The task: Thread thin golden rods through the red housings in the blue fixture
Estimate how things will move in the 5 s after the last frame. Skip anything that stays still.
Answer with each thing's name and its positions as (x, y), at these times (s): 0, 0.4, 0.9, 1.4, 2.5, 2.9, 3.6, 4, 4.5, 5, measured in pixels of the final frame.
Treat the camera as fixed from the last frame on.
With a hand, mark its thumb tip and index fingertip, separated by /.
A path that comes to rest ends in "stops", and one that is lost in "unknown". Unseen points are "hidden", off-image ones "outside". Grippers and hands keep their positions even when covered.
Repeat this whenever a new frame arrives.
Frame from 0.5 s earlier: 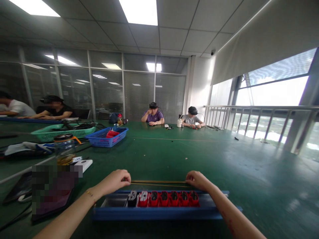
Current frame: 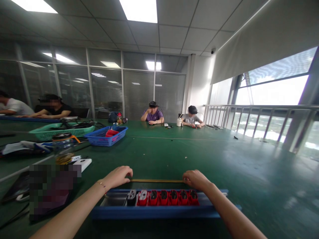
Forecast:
thin golden rod: (157, 181) (157, 180) (158, 175) (163, 172) (160, 187) (160, 190) (160, 189) (159, 174) (158, 179) (160, 181)
thin golden rod: (157, 181) (157, 180) (159, 175) (163, 174) (160, 188) (161, 191) (164, 193) (164, 193) (165, 193) (163, 180)
thin golden rod: (157, 180) (157, 180) (158, 177) (162, 176) (160, 190) (160, 192) stops
left hand: (130, 180)/(132, 178) (126, 180)/(130, 181) (132, 177)/(132, 178) (136, 169)/(137, 178) (131, 184)/(128, 190) (131, 187)/(128, 192) (131, 189)/(131, 193) (128, 187)/(131, 175) (128, 190)/(127, 195) (128, 174)/(127, 177)
right hand: (186, 180)/(184, 181) (189, 181)/(185, 181) (188, 174)/(184, 175) (195, 172)/(191, 175) (190, 185)/(192, 189) (191, 187)/(193, 189) (193, 187)/(191, 188) (195, 172)/(192, 173) (188, 180)/(184, 180) (188, 180)/(185, 180)

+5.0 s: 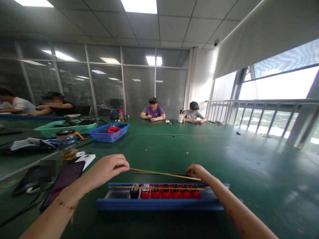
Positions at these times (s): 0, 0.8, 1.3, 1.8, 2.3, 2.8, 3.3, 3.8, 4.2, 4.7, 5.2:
thin golden rod: (159, 174) (159, 174) (159, 174) (159, 174) (159, 174) (159, 174) (162, 175) (164, 167) (165, 177) (164, 182) (163, 184)
thin golden rod: (164, 174) (163, 173) (162, 174) (162, 174) (162, 174) (162, 174) (162, 176) (164, 167) (165, 178) (164, 184) (164, 185)
thin golden rod: (161, 188) (161, 188) (161, 188) (167, 180) (164, 171) (163, 173) (162, 175) (164, 167) (165, 180) (164, 184) (164, 187)
left hand: (130, 168)/(129, 172) (140, 175)/(139, 174) (137, 179)/(134, 181) (131, 174)/(130, 178) (136, 174)/(137, 175) (138, 176)/(139, 176) (132, 176)/(138, 176) (140, 169)/(142, 169) (138, 173)/(138, 175) (136, 181)/(135, 184) (136, 183)/(134, 185)
right hand: (190, 174)/(186, 174) (188, 177)/(187, 176) (189, 175)/(187, 176) (188, 171)/(185, 171) (189, 169)/(187, 169) (188, 178)/(186, 176) (192, 176)/(187, 177) (194, 171)/(191, 170) (195, 179)/(193, 179) (193, 182)/(194, 181) (193, 185)/(193, 184)

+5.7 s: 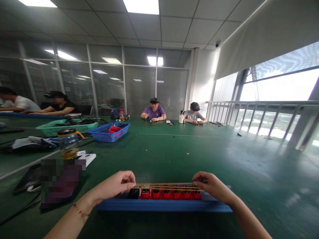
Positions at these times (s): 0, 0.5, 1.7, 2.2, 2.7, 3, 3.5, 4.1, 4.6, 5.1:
thin golden rod: (164, 183) (173, 173) (162, 175) (162, 175) (162, 175) (162, 175) (162, 175) (163, 174) (163, 175) (166, 168)
thin golden rod: (167, 187) (167, 187) (169, 171) (164, 174) (163, 174) (163, 174) (163, 174) (163, 174) (163, 175) (165, 168)
thin golden rod: (165, 189) (165, 189) (165, 189) (165, 189) (165, 189) (166, 189) (168, 182) (164, 174) (163, 175) (165, 168)
left hand: (136, 184)/(134, 186) (136, 183)/(136, 182) (134, 168)/(135, 171) (141, 174)/(141, 175) (143, 171)/(141, 174) (134, 189)/(133, 188) (132, 175)/(131, 178) (141, 175)/(142, 176) (135, 174)/(140, 175) (139, 169)/(142, 168)
right hand: (195, 183)/(193, 182) (206, 171)/(203, 172) (190, 174)/(186, 175) (188, 176)/(187, 174) (190, 175)/(187, 176) (190, 175)/(187, 176) (189, 171)/(186, 172) (189, 176)/(187, 176) (192, 177)/(187, 176) (196, 173)/(191, 171)

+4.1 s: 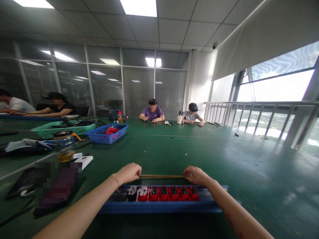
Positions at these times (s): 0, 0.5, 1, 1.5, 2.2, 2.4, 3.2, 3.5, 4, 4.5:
thin golden rod: (160, 176) (161, 176) (163, 170) (163, 183) (161, 186) (161, 186) (161, 171) (160, 175) stops
thin golden rod: (160, 176) (161, 176) (163, 170) (163, 184) (162, 188) (162, 188) (159, 188) (159, 188) (159, 188) (167, 186)
thin golden rod: (161, 175) (161, 176) (163, 170) (163, 185) (162, 190) (162, 190) (159, 190) stops
left hand: (139, 177)/(140, 178) (132, 176)/(137, 177) (136, 171)/(139, 169) (135, 176)/(135, 180) (134, 184)/(132, 188) (134, 184)/(131, 188) (134, 171)/(135, 172) (135, 174)/(138, 173) (134, 178)/(132, 181) (130, 179)/(130, 184)
right hand: (187, 177)/(184, 177) (189, 178)/(184, 177) (193, 174)/(189, 172) (194, 184)/(192, 186) (192, 187)/(193, 188) (192, 186)/(192, 187) (190, 173)/(187, 173) (187, 175)/(183, 175) stops

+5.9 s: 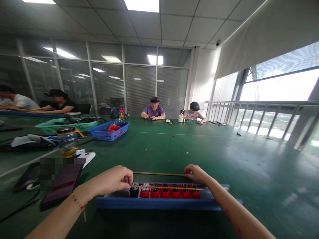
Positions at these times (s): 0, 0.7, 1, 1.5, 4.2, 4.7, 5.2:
thin golden rod: (160, 174) (160, 174) (161, 174) (161, 174) (168, 184) stops
thin golden rod: (160, 173) (160, 173) (161, 174) (161, 174) (167, 186) (163, 186) (163, 186)
thin golden rod: (163, 187) (162, 176) (161, 175) (161, 174) (166, 188) (162, 187) (162, 187)
left hand: (131, 186)/(130, 188) (133, 173)/(133, 175) (136, 174)/(138, 174) (135, 173)/(138, 173) (130, 181)/(130, 186) (130, 181)/(127, 188) (131, 177)/(131, 179)
right hand: (186, 175)/(184, 175) (184, 169)/(184, 171) (187, 176)/(184, 177) (190, 176)/(187, 175) unknown

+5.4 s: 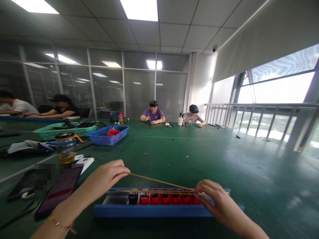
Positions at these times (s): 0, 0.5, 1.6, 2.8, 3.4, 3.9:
thin golden rod: (164, 183) (163, 175) (162, 182) (162, 182) (162, 179) (166, 172)
thin golden rod: (160, 191) (160, 191) (163, 178) (163, 178) (162, 179) (165, 172)
thin golden rod: (160, 193) (160, 193) (160, 193) (163, 177) (162, 179) (166, 172)
left hand: (127, 174)/(131, 174) (136, 170)/(135, 173) (133, 177)/(132, 180) (136, 181)/(135, 182) (131, 179)/(136, 179) (137, 173)/(139, 173)
right hand: (199, 195)/(195, 196) (201, 190)/(201, 196) (194, 180)/(195, 182) (194, 179)/(189, 180) (193, 181)/(187, 181) (196, 174)/(193, 175)

